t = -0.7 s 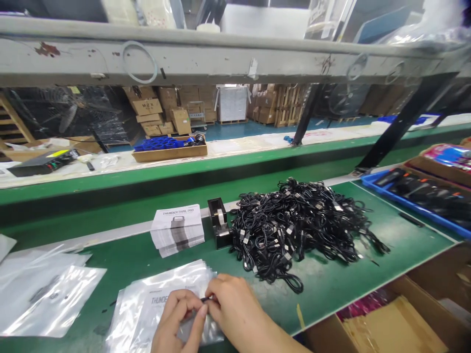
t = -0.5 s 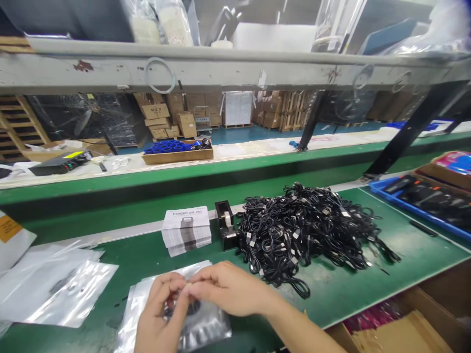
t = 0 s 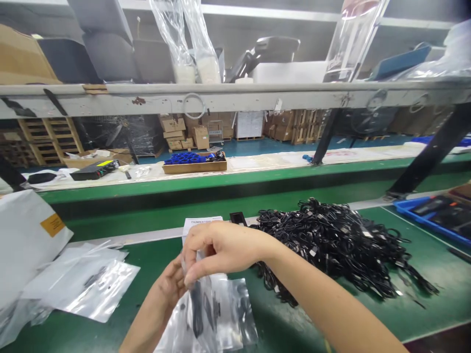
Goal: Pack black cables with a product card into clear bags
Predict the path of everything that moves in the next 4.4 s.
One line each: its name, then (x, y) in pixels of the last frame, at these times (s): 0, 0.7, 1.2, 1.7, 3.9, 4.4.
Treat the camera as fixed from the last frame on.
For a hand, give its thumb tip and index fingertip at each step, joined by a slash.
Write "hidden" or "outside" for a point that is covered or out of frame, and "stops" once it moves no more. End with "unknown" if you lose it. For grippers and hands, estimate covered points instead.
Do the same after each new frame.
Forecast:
clear plastic bag: (200, 306) (226, 303) (233, 300) hidden hidden hidden
Thunder Trail Pro product card: (202, 304) (229, 303) (232, 298) hidden hidden hidden
coiled black cable: (197, 312) (220, 317) (227, 312) hidden hidden hidden
stack of clear plastic bags: (213, 316) (213, 316) (213, 316) (213, 316) (194, 315) (189, 305)
left hand: (170, 274)/(188, 253) (212, 282)/(211, 277) (197, 273)/(206, 265) unknown
right hand: (189, 286)/(196, 285) (231, 270)/(231, 275) (248, 275)/(234, 284) (244, 235)/(244, 244) (211, 274)/(201, 270) (267, 311)/(256, 304)

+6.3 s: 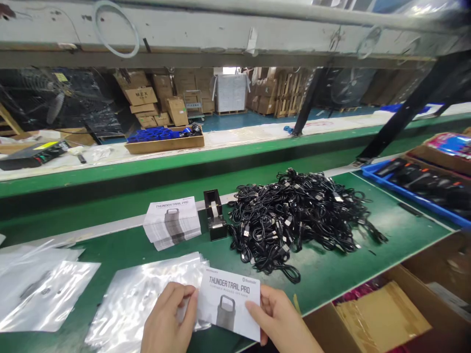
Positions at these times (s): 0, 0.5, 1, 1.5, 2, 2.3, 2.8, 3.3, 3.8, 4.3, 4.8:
stack of clear plastic bags: (146, 304) (146, 304) (146, 304) (146, 304) (146, 304) (146, 304) (146, 304) (146, 304) (146, 304) (168, 302) (141, 321)
Thunder Trail Pro product card: (230, 303) (232, 304) (227, 294) (169, 290) (154, 296) (155, 294) (152, 311) (139, 298) (162, 272) (136, 267) (87, 288)
clear plastic bag: (151, 299) (154, 298) (156, 297) (163, 294) (157, 296) (155, 301) (152, 309) (134, 304) (161, 268) (128, 266) (71, 285)
coiled black cable: hidden hidden hidden hidden (244, 245) (201, 298) (167, 312) (138, 310) (164, 277) (138, 275) (88, 300)
right hand: (242, 303)/(237, 298) (245, 299)/(238, 303) (240, 289)/(242, 299) (184, 302)/(193, 300) (247, 241)/(249, 242) (220, 285)/(220, 292) (190, 286)/(185, 297) (102, 310)/(116, 295) (166, 294)/(174, 282) outside/(150, 330) (197, 272)/(192, 278)

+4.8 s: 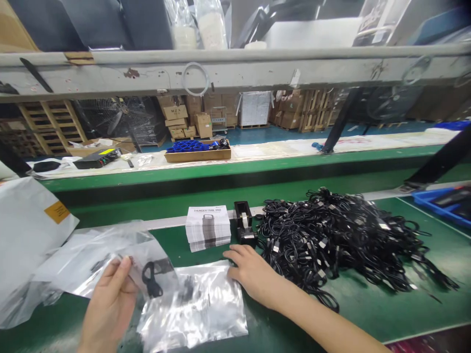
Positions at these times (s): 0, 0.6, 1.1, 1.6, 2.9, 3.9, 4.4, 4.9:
stack of clear plastic bags: (193, 307) (194, 290) (194, 290) (194, 290) (194, 290) (194, 290) (199, 294) (188, 303)
Thunder Trail Pro product card: (147, 270) (195, 267) (218, 280) (218, 279) (223, 279) (221, 275) hidden hidden
clear plastic bag: (141, 264) (190, 264) (219, 282) (220, 281) (225, 283) (224, 286) hidden hidden
coiled black cable: (152, 279) (203, 272) (218, 288) (220, 291) (223, 285) (224, 295) hidden hidden
left hand: (131, 257)/(126, 260) (170, 264)/(177, 258) (204, 270)/(203, 275) (211, 274)/(208, 272) (215, 266)/(210, 279) (218, 277)/(216, 279) unknown
right hand: (233, 276)/(227, 281) (225, 284)/(226, 247) (233, 301)/(232, 255) (231, 271)/(227, 255) (254, 222)/(253, 232) (219, 268)/(221, 291) (232, 311)/(234, 296) (226, 346)/(212, 300)

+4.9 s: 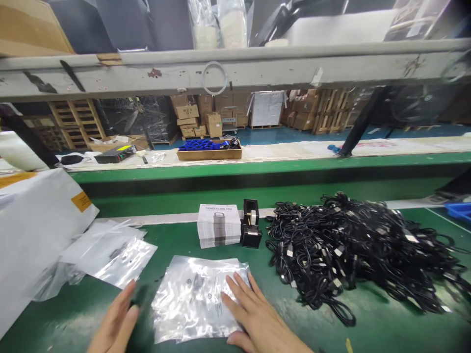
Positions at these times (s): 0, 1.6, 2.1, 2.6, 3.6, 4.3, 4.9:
stack of clear plastic bags: (200, 297) (215, 297) (225, 290) stops
Thunder Trail Pro product card: hidden hidden (218, 213) (218, 215) (228, 280) (274, 264) (291, 293)
right hand: (233, 344)/(220, 297) (238, 336)/(230, 296) (224, 234)/(221, 214) (231, 223)/(226, 222) (246, 290)/(240, 286) (292, 268)/(283, 266) (310, 297)/(302, 296)

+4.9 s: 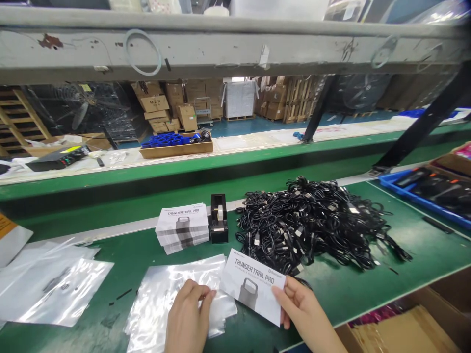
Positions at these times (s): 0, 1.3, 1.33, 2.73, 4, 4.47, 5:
Thunder Trail Pro product card: (252, 286) (249, 305) (248, 309) (185, 287) (157, 285) (188, 332) (196, 291)
clear plastic bag: (182, 298) (179, 301) (179, 301) (185, 291) (145, 304) (175, 337) (192, 296)
coiled black cable: hidden hidden hidden (272, 274) hidden outside (190, 311)
left hand: (211, 288)/(213, 300) (211, 295)/(213, 297) (211, 295)/(212, 294) (213, 297)/(213, 300) (101, 276)/(114, 251) (161, 305)/(171, 303) (168, 279)/(175, 264)
right hand: (269, 286)/(265, 285) (264, 303)/(263, 306) (263, 305)/(261, 308) (278, 279)/(272, 283) (143, 281)/(148, 283) (191, 330)/(169, 336) (206, 265)/(201, 271)

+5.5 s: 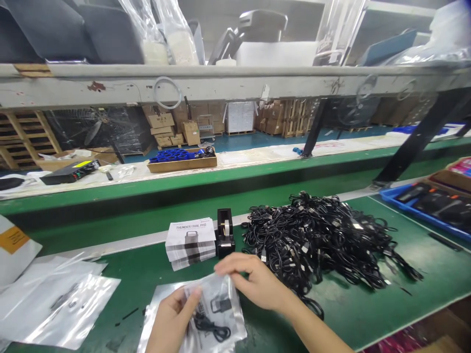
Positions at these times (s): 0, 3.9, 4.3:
Thunder Trail Pro product card: hidden (243, 316) (274, 315)
left hand: (199, 285)/(202, 285) (208, 302)/(214, 306) (221, 310)/(221, 325)
right hand: (234, 270)/(217, 269) (260, 294)/(266, 304) (290, 305)/(294, 315)

